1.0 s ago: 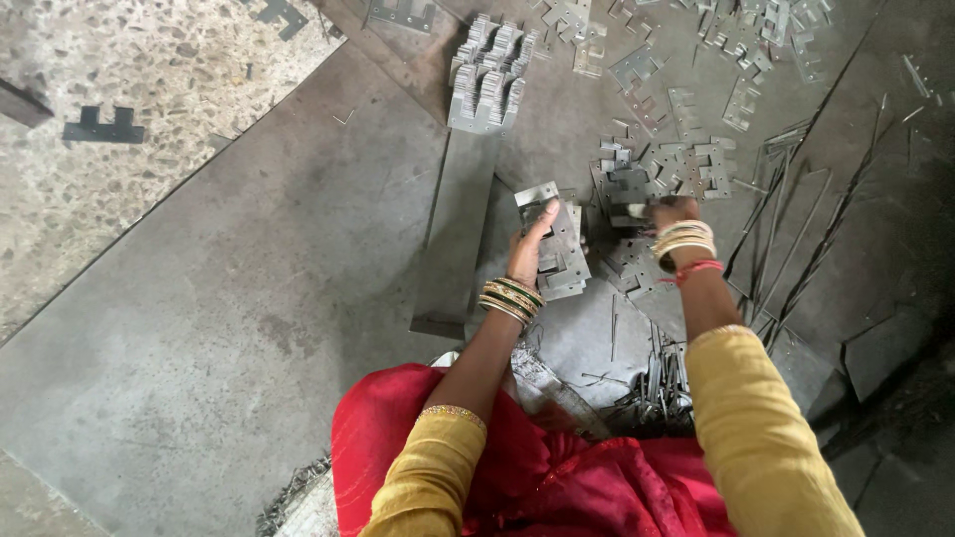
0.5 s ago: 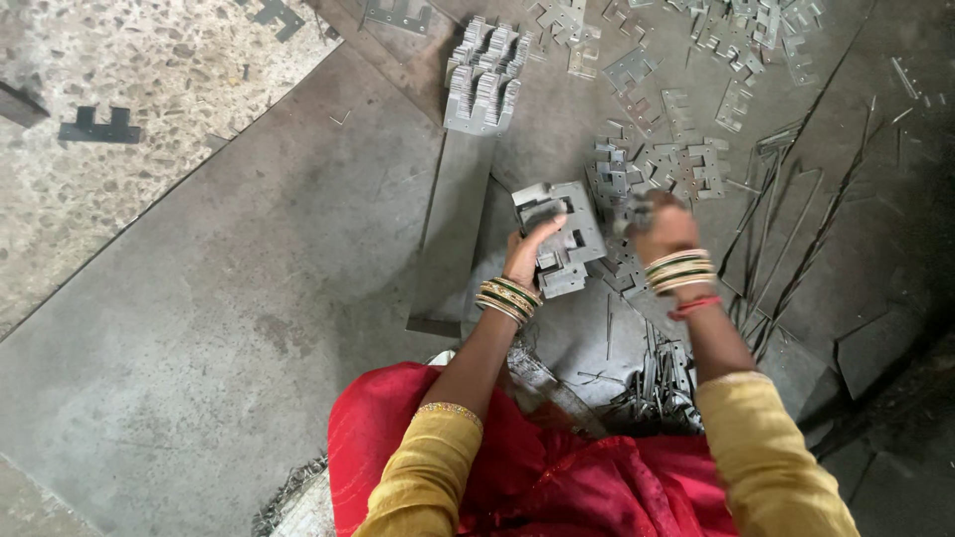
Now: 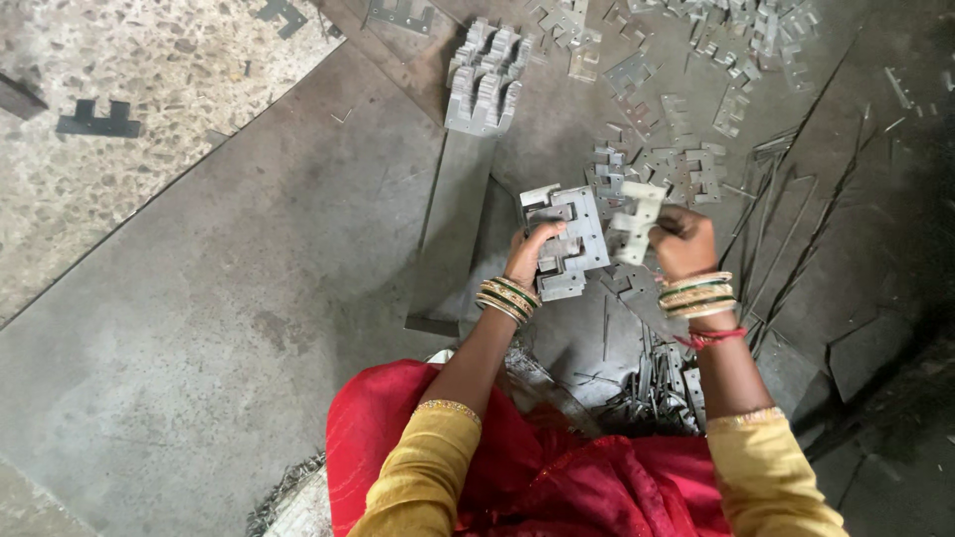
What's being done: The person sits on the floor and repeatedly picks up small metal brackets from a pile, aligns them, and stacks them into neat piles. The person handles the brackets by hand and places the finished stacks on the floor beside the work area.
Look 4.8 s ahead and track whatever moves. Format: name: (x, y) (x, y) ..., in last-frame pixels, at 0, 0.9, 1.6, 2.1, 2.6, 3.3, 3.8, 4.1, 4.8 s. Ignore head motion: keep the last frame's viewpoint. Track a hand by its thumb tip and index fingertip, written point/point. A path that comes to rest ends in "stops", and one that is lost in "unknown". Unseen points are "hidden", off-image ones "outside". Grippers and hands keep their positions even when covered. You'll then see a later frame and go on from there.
bunch of E-shaped metal brackets: (564, 240) (557, 245) (554, 241) (559, 247) (555, 244) (557, 246) (552, 240) (547, 235) (485, 261)
E-shaped metal bracket: hidden hidden hidden hidden hidden (619, 248) (630, 232) (559, 224) hidden
left hand: (559, 225)/(566, 220) (567, 219)/(576, 217) (556, 214)/(564, 214) (562, 217)/(573, 221) (564, 220)/(570, 218) (569, 225)/(576, 222) (564, 220)/(564, 214) (565, 223)/(564, 213) (471, 292)/(477, 256)
right hand: (651, 230)/(642, 213) (615, 256)/(617, 230) (615, 294)/(634, 282) (639, 263)/(633, 244) (594, 280)/(601, 256) (624, 245)/(639, 230) (653, 237)/(648, 224) (583, 233)/(588, 215) (479, 286)/(492, 220)

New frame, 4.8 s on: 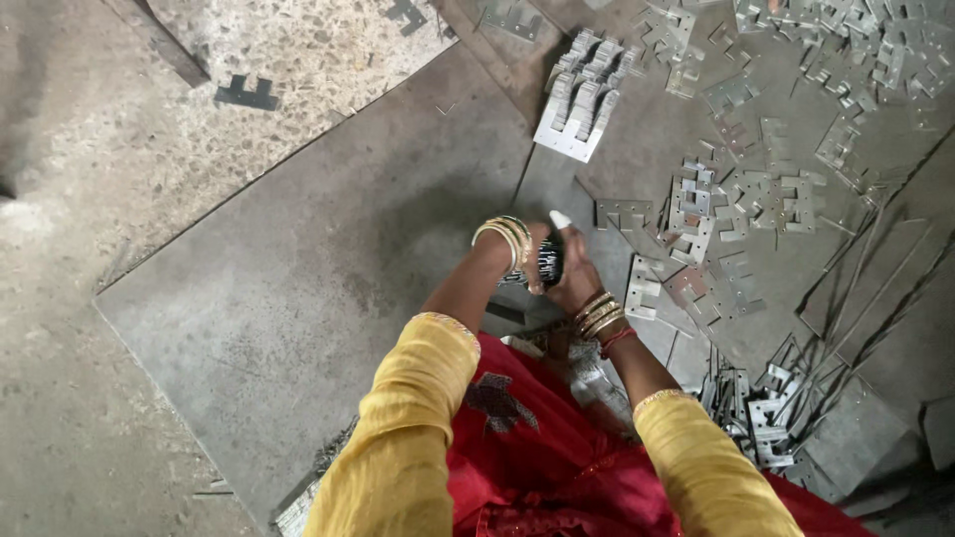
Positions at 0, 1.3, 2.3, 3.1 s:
bunch of E-shaped metal brackets: (549, 260) (529, 250) (524, 268) (515, 249)
blue-grey E-shaped metal bracket: hidden (567, 148) (571, 157) (490, 198)
left hand: (530, 287)/(542, 254) (497, 202)/(519, 199) (552, 164)/(562, 137) (505, 194)/(500, 199)
right hand: (539, 283)/(562, 220) (523, 282)/(561, 207) (521, 296)/(529, 239) (526, 283)/(534, 225)

